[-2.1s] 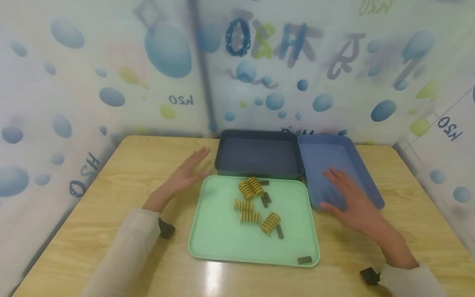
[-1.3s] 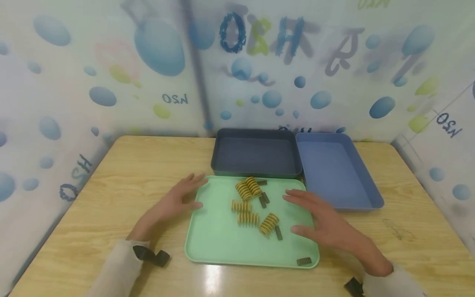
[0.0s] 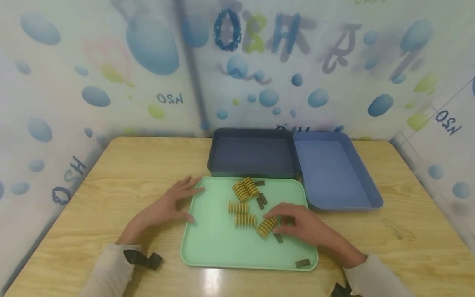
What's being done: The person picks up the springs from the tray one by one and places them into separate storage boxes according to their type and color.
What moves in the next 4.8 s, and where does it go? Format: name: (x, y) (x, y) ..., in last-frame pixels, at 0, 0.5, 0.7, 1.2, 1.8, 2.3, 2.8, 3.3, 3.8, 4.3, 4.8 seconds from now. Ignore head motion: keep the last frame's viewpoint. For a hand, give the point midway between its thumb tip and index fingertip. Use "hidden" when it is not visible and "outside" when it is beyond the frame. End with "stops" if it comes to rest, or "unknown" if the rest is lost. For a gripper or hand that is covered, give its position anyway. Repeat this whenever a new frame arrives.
large yellow spring: (267, 226) (267, 226) (266, 227) (268, 226) (269, 225) (274, 217) (289, 201) (304, 186) (319, 176) (328, 172) (331, 173)
right hand: (265, 224) (264, 226) (264, 227) (264, 226) (265, 226) (271, 218) (285, 202) (301, 188) (317, 177) (325, 174) (328, 175)

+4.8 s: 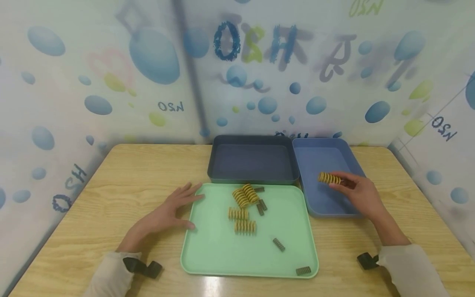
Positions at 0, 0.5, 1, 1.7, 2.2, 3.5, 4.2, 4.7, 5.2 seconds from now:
large yellow spring: (330, 178) (330, 177) (325, 178) (325, 179) (324, 180) (322, 209) stops
right hand: (327, 180) (326, 179) (321, 179) (321, 180) (321, 180) (324, 177) (316, 177) (303, 186) (289, 201)

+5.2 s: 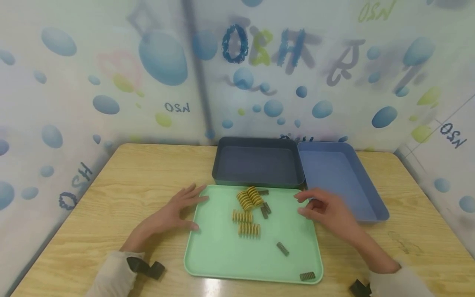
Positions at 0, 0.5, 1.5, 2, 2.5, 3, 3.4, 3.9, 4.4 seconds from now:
small brown spring: (283, 248) (283, 248) (283, 248) (281, 248) (281, 248) (281, 248) (281, 248) (281, 249) (279, 236)
right hand: (294, 205) (279, 224) (275, 247) (275, 250) (275, 251) (275, 250) (275, 251) (275, 252) (274, 239)

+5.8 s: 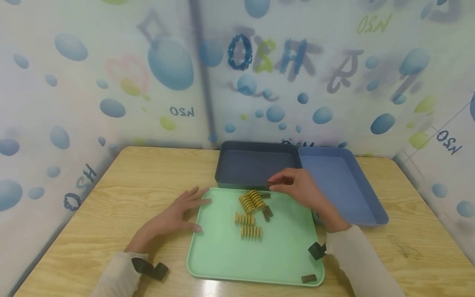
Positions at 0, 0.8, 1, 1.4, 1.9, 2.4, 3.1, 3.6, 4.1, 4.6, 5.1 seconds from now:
small brown spring: (274, 183) (267, 166) (264, 164) (262, 164) (265, 165) (268, 166) (271, 165) (274, 162) (276, 159) (278, 156) (281, 153)
right hand: (266, 186) (260, 168) (258, 166) (256, 166) (258, 166) (262, 166) (266, 165) (270, 162) (271, 157) (266, 159) (259, 179)

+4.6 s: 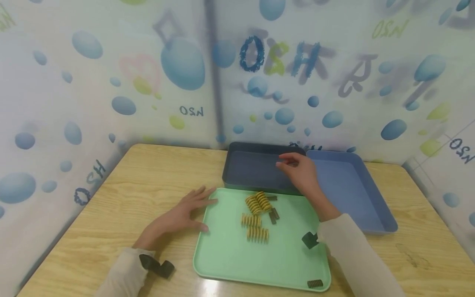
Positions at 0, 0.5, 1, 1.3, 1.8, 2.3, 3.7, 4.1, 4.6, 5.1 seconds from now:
right hand: (274, 161) (267, 181) (264, 195) (262, 200) (260, 204) (260, 204) (258, 206) (258, 206) (259, 204) (266, 196)

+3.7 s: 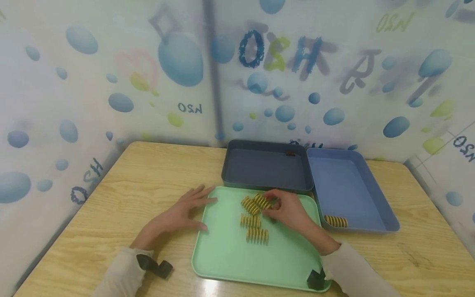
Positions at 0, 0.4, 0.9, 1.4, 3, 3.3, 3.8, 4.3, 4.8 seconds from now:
large yellow spring: (262, 202) (261, 202) (262, 202) (267, 192) (337, 167) (343, 170) (348, 174) (345, 178) (341, 184)
right hand: (258, 205) (258, 205) (259, 203) (265, 195) (337, 171) (342, 172) (348, 176) (344, 180) (340, 185)

